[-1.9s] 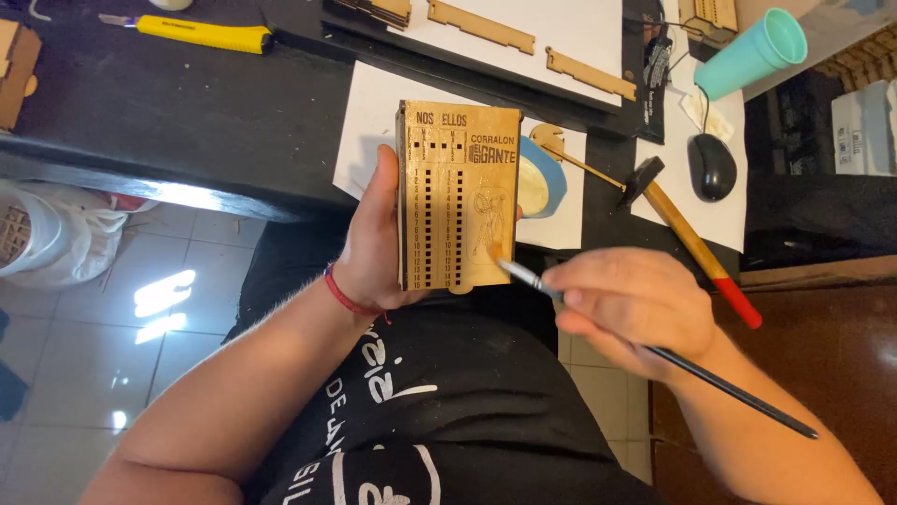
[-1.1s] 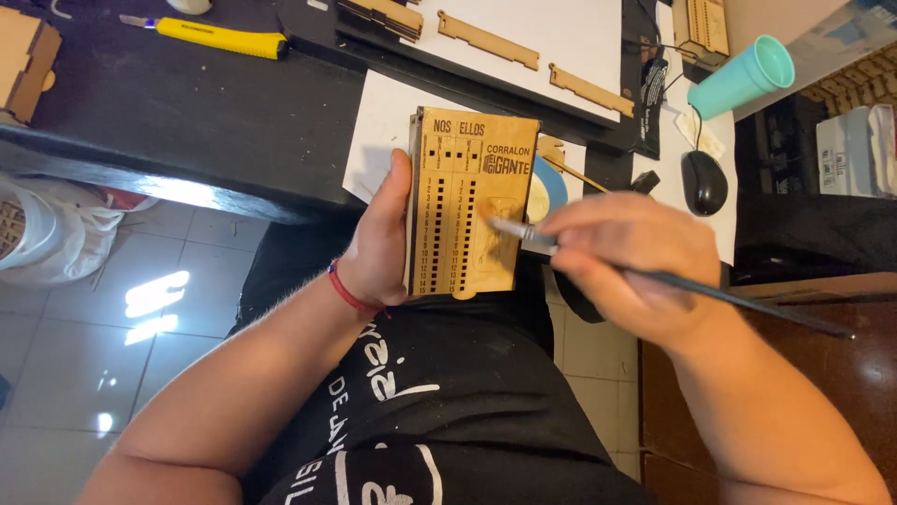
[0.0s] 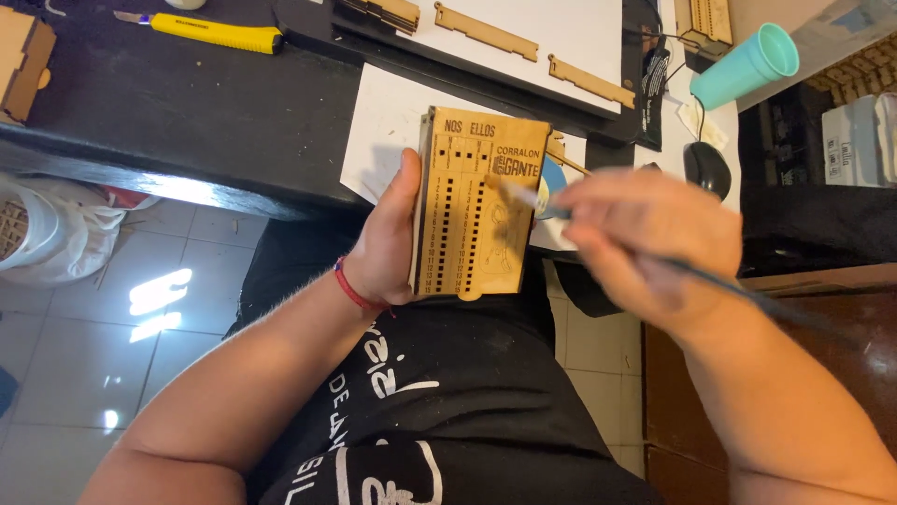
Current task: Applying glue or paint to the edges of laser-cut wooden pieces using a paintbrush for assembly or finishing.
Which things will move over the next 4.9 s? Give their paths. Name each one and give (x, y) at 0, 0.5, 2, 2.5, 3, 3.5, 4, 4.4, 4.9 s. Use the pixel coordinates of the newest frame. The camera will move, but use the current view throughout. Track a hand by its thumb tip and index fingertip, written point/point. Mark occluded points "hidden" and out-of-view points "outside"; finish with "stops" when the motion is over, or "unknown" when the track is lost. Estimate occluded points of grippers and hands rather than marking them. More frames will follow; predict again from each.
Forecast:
engraved wooden scoreboard box: (479, 203) (474, 192) (469, 183) (474, 188) (482, 196) stops
black-handled paintbrush: (667, 262) (660, 343) (675, 362) (727, 323) (736, 295) (733, 307) (720, 345) (719, 339) (713, 346)
left hand: (408, 153)/(508, 156) (396, 141)/(521, 153) (387, 132)/(518, 131) (398, 130)/(526, 139) (401, 137)/(541, 155) stops
right hand: (575, 228)/(579, 234) (552, 320)/(574, 323) (587, 329)/(586, 317) (632, 307)/(638, 302) (648, 277)/(642, 290) (645, 297)/(646, 308) (626, 323)/(662, 336) (624, 330)/(635, 329) (599, 350)/(614, 329)

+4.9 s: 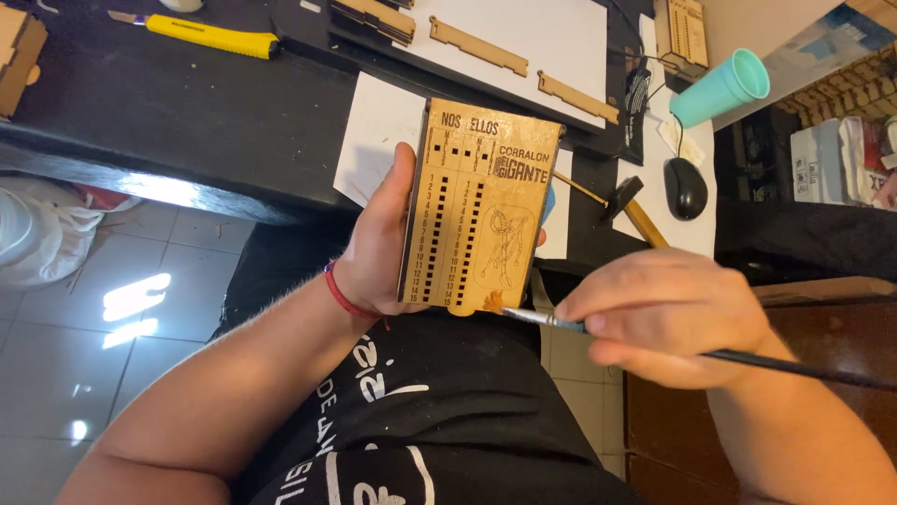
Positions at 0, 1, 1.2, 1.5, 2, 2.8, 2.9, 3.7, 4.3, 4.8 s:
engraved wooden scoreboard box: (478, 208) (486, 217) (488, 218) (486, 212) (491, 216) (488, 217) (488, 214) (498, 242) (500, 251) (496, 257)
black-handled paintbrush: (694, 349) (684, 300) (694, 238) (672, 300) (670, 306) (644, 379) (665, 374) (673, 340) (662, 340) (665, 325)
left hand: (402, 147)/(533, 166) (416, 159)/(522, 178) (415, 160)/(523, 175) (413, 156)/(525, 175) (423, 162)/(531, 185) (424, 163)/(527, 186) (423, 161)/(523, 186) (438, 182)/(535, 217) (436, 182)/(543, 221) (446, 192)/(550, 229)
right hand: (587, 353)/(601, 333) (589, 301)/(628, 319) (611, 233)/(612, 234) (573, 291)/(567, 266) (565, 282)/(578, 286) (518, 350)/(547, 332) (530, 372)/(537, 343) (578, 296)/(604, 305) (556, 315)/(576, 302) (556, 298)/(577, 277)

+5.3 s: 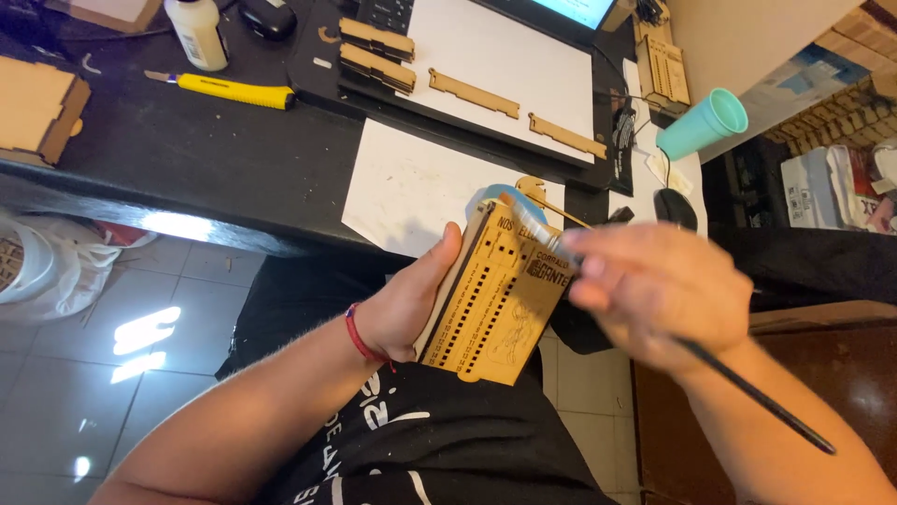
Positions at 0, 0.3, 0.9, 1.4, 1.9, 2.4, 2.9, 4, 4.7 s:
engraved wooden scoreboard box: (495, 292) (499, 282) (495, 265) (497, 272) (488, 276) (489, 271) (494, 264) (496, 272) (497, 290)
black-handled paintbrush: (662, 328) (632, 402) (627, 435) (696, 329) (733, 352) (634, 458) (702, 380) (667, 386) (651, 383)
left hand: (449, 230)/(542, 264) (446, 224)/(536, 254) (435, 206)/(534, 236) (439, 209)/(537, 243) (435, 208)/(535, 244) (432, 206)/(539, 238) (435, 203)/(541, 236) (438, 212)/(534, 248) (442, 225)/(530, 261)
right hand: (578, 297)/(584, 290) (528, 380)/(547, 368) (529, 414)/(544, 385) (630, 301)/(627, 298) (642, 307)/(655, 297) (572, 436)/(569, 405) (623, 353)/(640, 340) (616, 366)/(617, 373) (595, 344)/(597, 344)

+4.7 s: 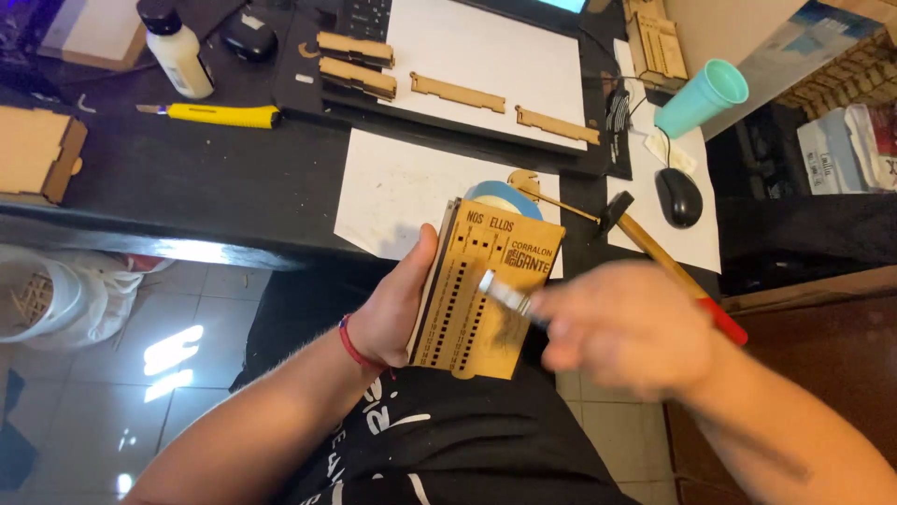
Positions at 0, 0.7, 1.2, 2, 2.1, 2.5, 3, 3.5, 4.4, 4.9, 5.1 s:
engraved wooden scoreboard box: (485, 289) (480, 288) (478, 289) (507, 288) (507, 288) (508, 285) (512, 284) (508, 286) (503, 259) (527, 211) (518, 189)
black-handled paintbrush: (639, 373) (690, 335) (732, 411) (683, 434) (672, 438) (710, 430) (742, 405) (755, 334) (576, 313) (596, 268) (597, 249)
left hand: (424, 229)/(517, 256) (421, 225)/(514, 244) (413, 261)/(491, 242) (459, 318)/(509, 236) (461, 321)/(510, 237) (465, 324)/(510, 235) (471, 327)/(513, 235) (463, 326)/(509, 237) (410, 216)/(468, 194) (526, 332)/(454, 174) (523, 307)/(432, 158)
right hand: (579, 337)/(583, 337) (628, 294)/(633, 284) (662, 384)/(679, 361) (608, 406)/(622, 382) (602, 421)/(617, 393) (616, 400)/(629, 378) (645, 368)/(644, 346) (673, 297)/(678, 284) (557, 293)/(537, 241) (574, 247)/(560, 188) (577, 233)/(581, 177)

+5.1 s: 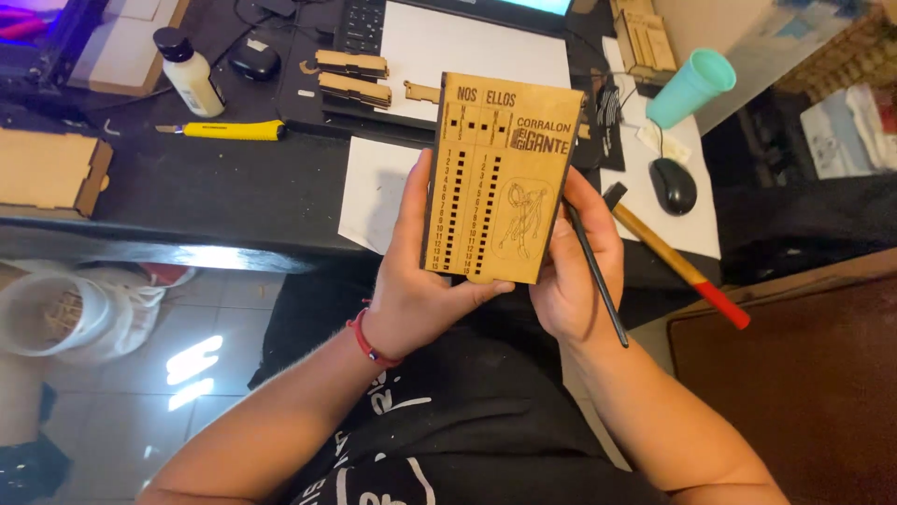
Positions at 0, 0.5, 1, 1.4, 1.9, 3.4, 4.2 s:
engraved wooden scoreboard box: (500, 180) (480, 164) (452, 173) (442, 159) (459, 155) (465, 153) (471, 156)
black-handled paintbrush: (579, 231) (557, 209) (588, 186) (605, 219) (563, 214) (599, 175) (583, 224)
left hand: (509, 287)/(420, 155) (501, 276)/(404, 142) (442, 269)/(421, 157) (420, 228)/(427, 174) (447, 211)/(442, 169) (456, 203)/(446, 166) (460, 203)/(445, 168)
right hand: (558, 217)/(561, 166) (538, 203)/(538, 157) (568, 193)/(550, 146) (577, 217)/(568, 209) (534, 200)/(530, 201) (562, 183)/(556, 185) (555, 225)/(549, 225)

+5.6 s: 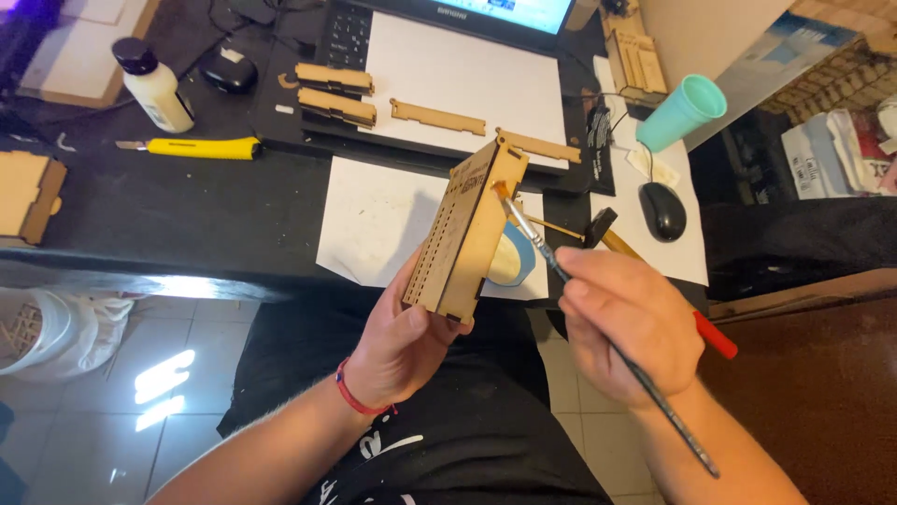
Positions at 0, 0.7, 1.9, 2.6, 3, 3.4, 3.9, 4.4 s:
engraved wooden scoreboard box: (465, 231) (458, 236) (464, 239) (469, 248) (472, 255) (487, 281) (485, 298) (494, 313)
black-handled paintbrush: (605, 332) (581, 430) (683, 416) (692, 345) (716, 377) (742, 318) (757, 456) (830, 361)
left hand: (420, 313)/(458, 240) (416, 324)/(453, 244) (423, 335)/(459, 244) (433, 349)/(460, 245) (431, 349)/(463, 247) (431, 369)/(477, 259) (421, 382)/(481, 270) (429, 399)/(490, 276)
right hand: (569, 307)/(569, 291) (549, 423)/(556, 411) (600, 374)/(594, 362) (633, 326)/(633, 315) (620, 337)/(610, 325) (676, 302)/(675, 293) (647, 405)/(640, 390) (764, 337)/(759, 322)

